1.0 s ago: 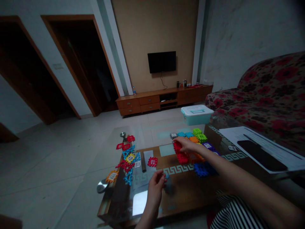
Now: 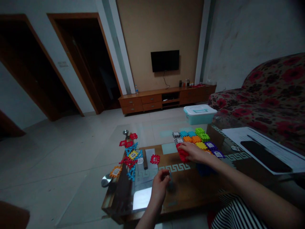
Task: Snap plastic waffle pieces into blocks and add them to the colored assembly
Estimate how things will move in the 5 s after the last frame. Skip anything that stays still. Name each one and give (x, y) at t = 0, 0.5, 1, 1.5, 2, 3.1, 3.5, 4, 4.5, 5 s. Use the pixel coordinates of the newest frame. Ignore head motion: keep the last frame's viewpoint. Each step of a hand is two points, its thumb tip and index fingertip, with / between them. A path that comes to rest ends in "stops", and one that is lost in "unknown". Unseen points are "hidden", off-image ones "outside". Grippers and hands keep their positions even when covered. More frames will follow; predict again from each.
red waffle piece: (155, 159) (154, 161) (158, 168) (162, 167) (165, 170) (182, 146) stops
red waffle piece with window: hidden hidden hidden (162, 169) (165, 178) (167, 179) (167, 179) (166, 174) (163, 174) (183, 154)
left hand: (171, 177)/(169, 173) (164, 177)/(162, 174) (159, 169)/(160, 167) (163, 169)/(160, 166) (168, 174)/(162, 175) (170, 177)/(166, 175) (170, 177)/(166, 173) (167, 176)/(163, 171) (166, 174)/(162, 170) (167, 174)/(164, 173)
right hand: (186, 156)/(178, 150) (155, 168)/(151, 159) (160, 178)/(154, 160) (167, 173)/(159, 162) (170, 166)/(163, 161) (188, 147)/(177, 141) (186, 148)/(177, 144) (176, 158)/(168, 153) (168, 177)/(160, 171) (185, 155)/(180, 151)

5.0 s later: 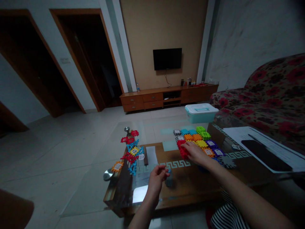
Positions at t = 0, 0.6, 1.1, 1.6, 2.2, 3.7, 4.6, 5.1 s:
red waffle piece: (134, 133) (134, 133) (134, 133) (131, 135) (163, 156) (161, 162) (173, 180) (171, 177)
red waffle piece with white center: (124, 139) (124, 139) (124, 139) (135, 147) (151, 159) stops
red waffle piece: (130, 140) (130, 140) (130, 140) (134, 139) (156, 165) (156, 166) (160, 165) (160, 165)
red waffle piece: hidden hidden hidden hidden hidden (155, 173) (155, 183) (156, 177)
left hand: (168, 170)/(165, 168) (169, 169)/(165, 168) (164, 170)/(163, 168) (162, 170)/(161, 169) (155, 173)/(156, 167) (152, 175)/(152, 167) (157, 177)/(158, 172) (155, 183)/(156, 169)
right hand: (186, 152)/(180, 148) (183, 153)/(176, 149) (143, 141)/(140, 137) (136, 138)/(132, 138) (159, 166)/(153, 162) (164, 159)/(161, 161) (171, 178)/(165, 178) (174, 188)/(169, 169)

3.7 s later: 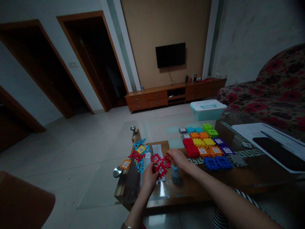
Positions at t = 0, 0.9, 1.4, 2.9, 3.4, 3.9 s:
red waffle piece: (167, 160) (180, 177) (178, 175) (167, 178) stops
red waffle piece: (162, 164) (166, 163) (166, 163) (165, 163) (169, 164) (183, 171)
red waffle piece: (162, 171) (162, 180) (162, 174) (167, 180) stops
left hand: (159, 173)/(159, 165) (164, 174)/(164, 169) (162, 180)/(162, 167) (166, 188)/(166, 174) (166, 187)/(164, 177) (165, 187)/(163, 179)
right hand: (170, 157)/(167, 159) (177, 176)/(171, 175) (181, 186)/(175, 167) (169, 165)/(167, 161) (170, 170)/(169, 161) (182, 169)/(176, 165)

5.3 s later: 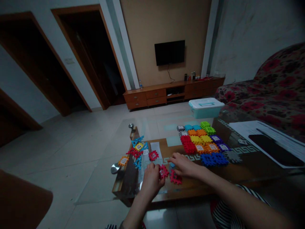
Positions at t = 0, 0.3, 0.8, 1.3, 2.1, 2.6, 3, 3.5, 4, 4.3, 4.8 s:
red waffle piece: (163, 172) (163, 171) (164, 170) (166, 169) (166, 169) (173, 167) (172, 171) (191, 162) (193, 158) (194, 158) (196, 157)
red waffle piece with white center: (153, 155) (153, 155) (153, 155) (153, 155) (153, 155) (153, 155) (153, 155) (153, 153) (159, 161) (159, 163) (165, 161)
red waffle piece: (176, 177) (174, 176) (174, 173) (170, 166) (178, 151) (174, 164) (172, 170) (191, 161) (193, 157) (194, 157) (196, 156)
red waffle piece: (163, 173) (163, 172) (164, 171) (165, 171) (166, 170) (173, 169) (172, 173) (191, 164) (193, 160) (194, 160) (196, 159)
left hand: (163, 178)/(160, 171) (163, 179)/(160, 166) (163, 176)/(161, 165) (166, 177)/(167, 168) (164, 175)/(164, 162) (176, 182)/(171, 157) (166, 170)/(163, 158) (162, 164)/(161, 156) (157, 164)/(160, 165) (155, 167)/(160, 168) (164, 160)/(162, 164)
right hand: (175, 171)/(169, 164) (177, 188)/(174, 172) (177, 178)/(172, 168) (172, 172)/(166, 160) (180, 156)/(173, 149) (176, 171)/(168, 160) (172, 175)/(168, 169) (196, 166)/(188, 162) (196, 158)/(191, 158) (186, 163)/(181, 162) (168, 166)/(164, 155)

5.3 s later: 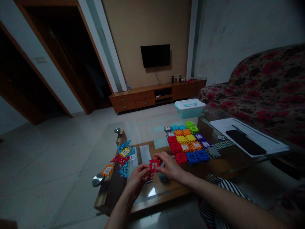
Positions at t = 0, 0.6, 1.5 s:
red waffle piece with white center: (155, 165) (157, 171) (180, 158)
right hand: (157, 169)/(154, 159) (162, 175)/(158, 168) (185, 161)/(178, 155)

